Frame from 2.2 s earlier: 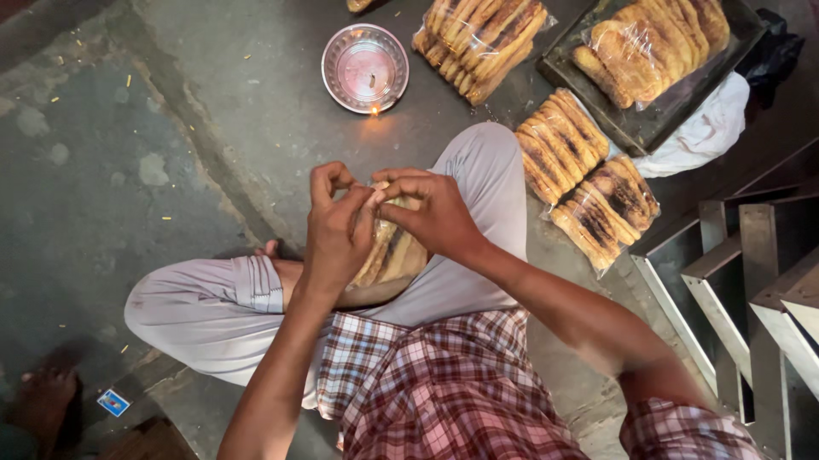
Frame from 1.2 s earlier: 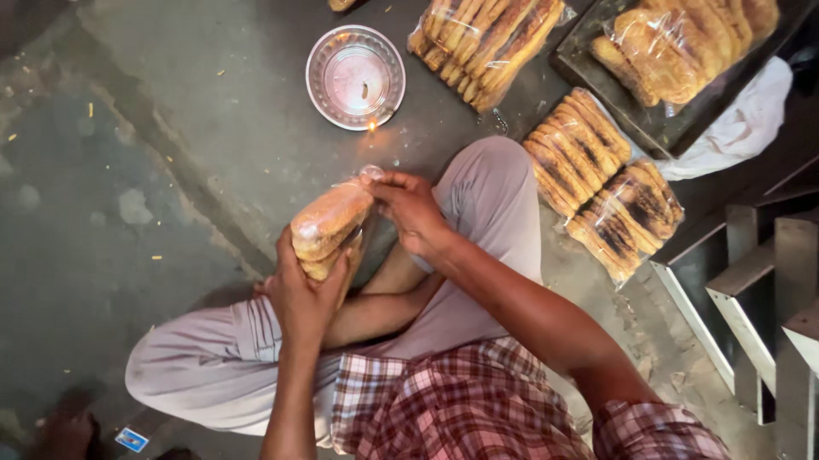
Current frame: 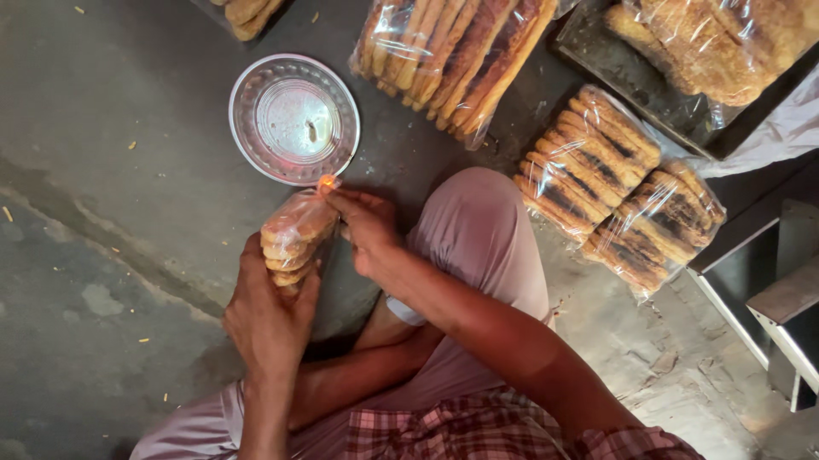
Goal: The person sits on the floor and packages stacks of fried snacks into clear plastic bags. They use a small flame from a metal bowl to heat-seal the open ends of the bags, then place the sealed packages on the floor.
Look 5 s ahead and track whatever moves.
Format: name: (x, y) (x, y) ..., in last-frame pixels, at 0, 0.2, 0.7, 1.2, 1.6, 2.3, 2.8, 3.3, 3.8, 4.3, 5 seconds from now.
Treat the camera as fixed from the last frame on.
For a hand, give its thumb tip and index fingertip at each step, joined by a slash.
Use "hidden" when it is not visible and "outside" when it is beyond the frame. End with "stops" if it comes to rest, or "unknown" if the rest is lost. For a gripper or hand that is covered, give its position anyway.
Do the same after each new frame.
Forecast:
clear bag of dark-toasted snack sticks: (297, 239) (298, 248) (320, 398) (348, 387) (472, 320) (639, 185) (623, 196) stops
left hand: (315, 266)/(258, 229) (314, 284)/(261, 250) (304, 408)/(271, 413) (337, 389)/(289, 348) (474, 382)/(419, 280) (502, 289)/(496, 256) (259, 172)/(287, 152) (290, 171)/(324, 154) (294, 168)/(318, 160) (242, 123)/(243, 118) (215, 381)/(205, 385)
right hand: (330, 194)/(327, 193) (333, 198)/(335, 196) (358, 316)/(374, 297) (426, 368)/(402, 301) (514, 322)/(509, 248) (661, 183)/(672, 165) (633, 234)/(726, 230) (481, 286)/(528, 260) (478, 288)/(528, 256) (486, 284)/(532, 256) outside

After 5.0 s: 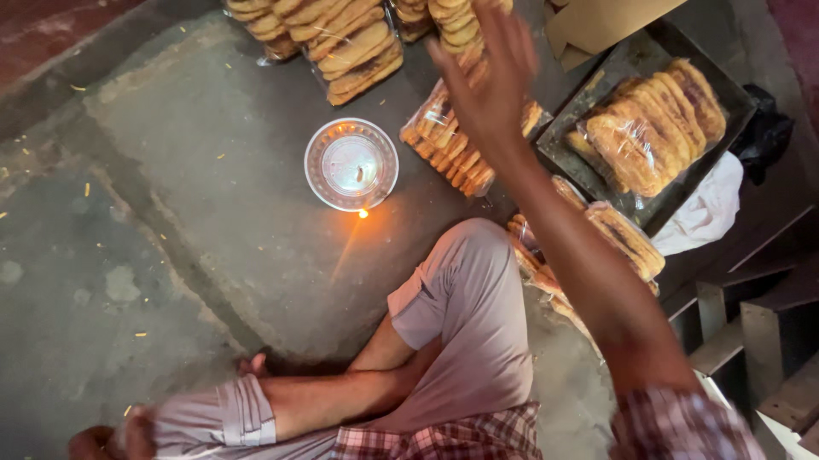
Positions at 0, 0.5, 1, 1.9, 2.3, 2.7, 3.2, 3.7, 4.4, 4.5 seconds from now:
clear bag of pale yellow snack sticks: (461, 20) (496, 5) outside (301, 290) (316, 304) (315, 295) (242, 325) (103, 228) (295, 312) (125, 250)
left hand: (203, 402)/(185, 409) (199, 401)/(183, 402) (180, 362)/(150, 358) (199, 401)/(197, 384) (221, 389)/(229, 368) (214, 361)/(241, 373) (8, 411)/(52, 389) (71, 448)/(95, 451) (114, 390)/(135, 379) (49, 428)/(65, 411)
right hand: (438, 63)/(471, 24) outside outside (327, 335)/(311, 334) (325, 319)/(309, 333) (312, 292)/(312, 295) (106, 331)/(131, 320) (146, 361)/(164, 346) (76, 376)/(97, 355) outside/(8, 378)

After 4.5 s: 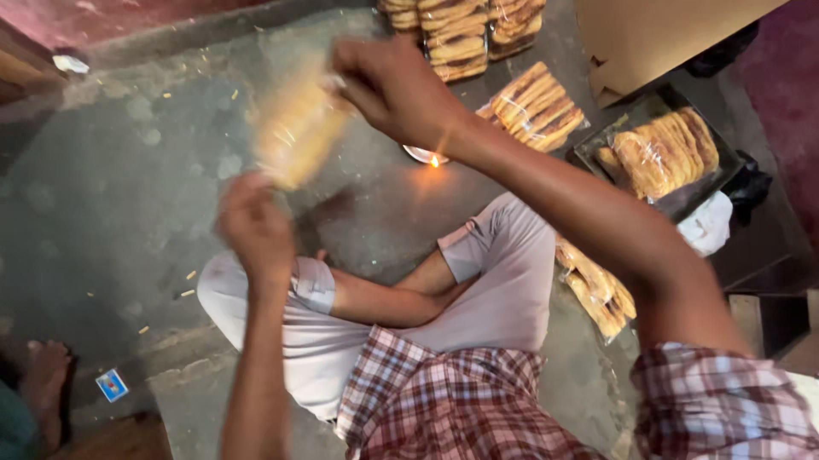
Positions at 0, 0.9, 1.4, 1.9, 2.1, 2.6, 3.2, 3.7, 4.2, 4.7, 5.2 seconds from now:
clear bag of pale yellow snack sticks: (301, 125) (358, 217) (396, 209) (406, 202) (405, 201) (403, 205) (385, 284) (433, 266) (422, 278) (417, 273) (426, 271)
left hand: (249, 197)/(258, 194) (353, 213)/(354, 204) (401, 189)/(401, 182) (416, 176)/(415, 172) (420, 176)/(420, 171) (426, 186)/(425, 184) (343, 229)/(339, 242) (423, 227)/(429, 217) (422, 230)/(426, 220) (421, 224)/(420, 219) (422, 228)/(418, 214)
right hand: (323, 92)/(334, 88) (412, 200)/(412, 198) (424, 208)/(428, 206) (420, 204)/(435, 218) (417, 206)/(433, 221) (418, 217)/(430, 225) (419, 273)/(421, 275) (426, 232)/(405, 202) (424, 249)/(416, 230) (417, 241)/(417, 233) (421, 238)/(421, 228)

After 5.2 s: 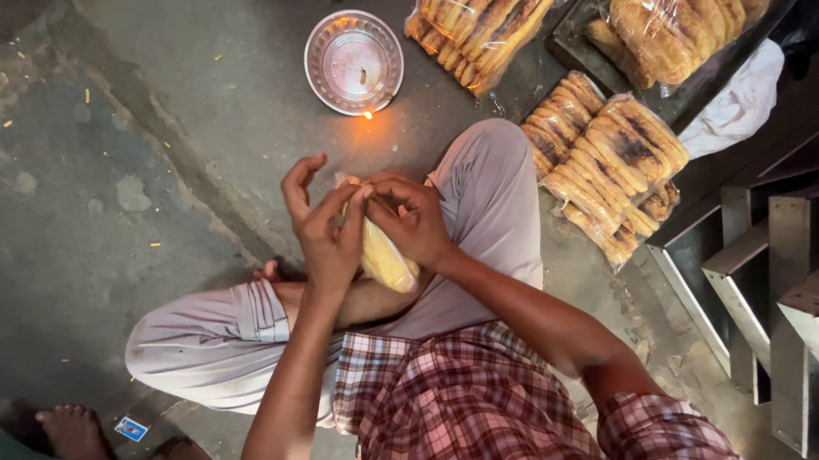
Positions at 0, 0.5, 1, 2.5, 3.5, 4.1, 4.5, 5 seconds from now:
clear bag of pale yellow snack sticks: (381, 249) (367, 237) (360, 203) (375, 289) (307, 237) (128, 49) (123, 38) (123, 38)
left hand: (364, 198)/(355, 182) (401, 285)/(331, 233) (368, 252)/(335, 184) (346, 330)/(362, 262) (306, 275)/(287, 244) (125, 69)/(104, 63) (135, 10)/(85, 2) outside
right hand: (368, 207)/(365, 196) (376, 187)/(369, 186) (377, 159)/(373, 162) (397, 230)/(402, 233) (399, 234)/(386, 203) (479, 180)/(479, 168) (475, 181)/(486, 177) (480, 180)/(491, 177)

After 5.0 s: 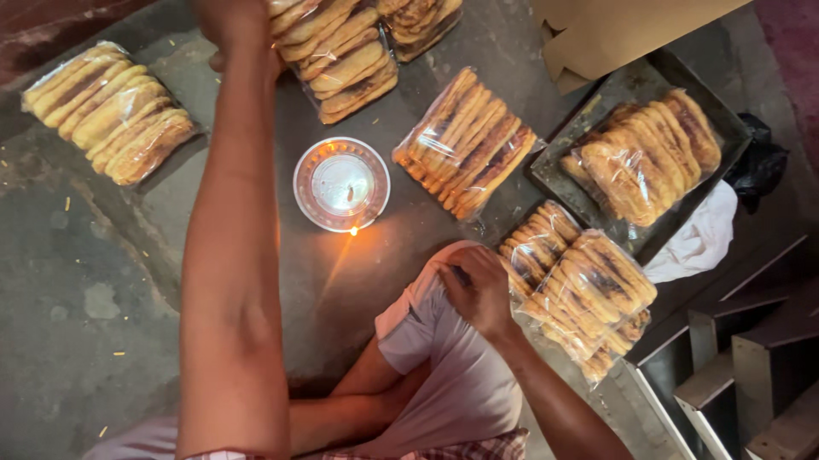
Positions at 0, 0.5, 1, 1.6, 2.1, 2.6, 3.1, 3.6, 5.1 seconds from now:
clear bag of golden snack sticks: (340, 61) (313, 41) (257, 228) (271, 380) (280, 376) (276, 385) (284, 385) (276, 413) outside
left hand: outside outside (148, 237)/(141, 243) (197, 409)/(193, 412) (265, 419)/(249, 367) (229, 418)/(235, 401) (220, 430)/(232, 409) (192, 459)/(209, 453) outside
right hand: (438, 267)/(448, 265) (436, 271)/(448, 269) (385, 287)/(424, 215) (311, 361)/(299, 358) (315, 378)/(303, 371) (320, 386)/(310, 383) (329, 360)/(327, 362) (332, 402)/(325, 393) outside/(10, 367)

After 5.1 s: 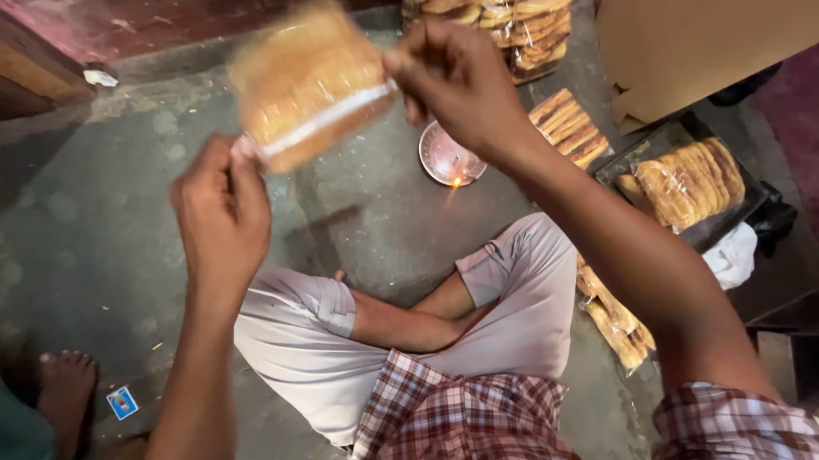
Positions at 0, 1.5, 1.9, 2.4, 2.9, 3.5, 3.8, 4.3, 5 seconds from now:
clear bag of golden snack sticks: (311, 87) (392, 213) (407, 229) (409, 233) (419, 221) (418, 223) (421, 222) (417, 239) (473, 291)
left hand: (246, 162)/(255, 178) (334, 225)/(337, 219) (382, 202)/(385, 195) (406, 192)/(406, 182) (430, 180)/(428, 175) (435, 179)/(432, 178) (439, 182)/(436, 179) (414, 191)/(403, 205) (438, 232)/(440, 238)
right hand: (401, 71)/(407, 86) (440, 175)/(443, 175) (445, 210)/(444, 213) (447, 236)/(451, 232) (441, 235)/(451, 244) (432, 236)/(443, 251) (435, 237)/(445, 251) (444, 267)/(440, 271) (466, 239)/(434, 212)

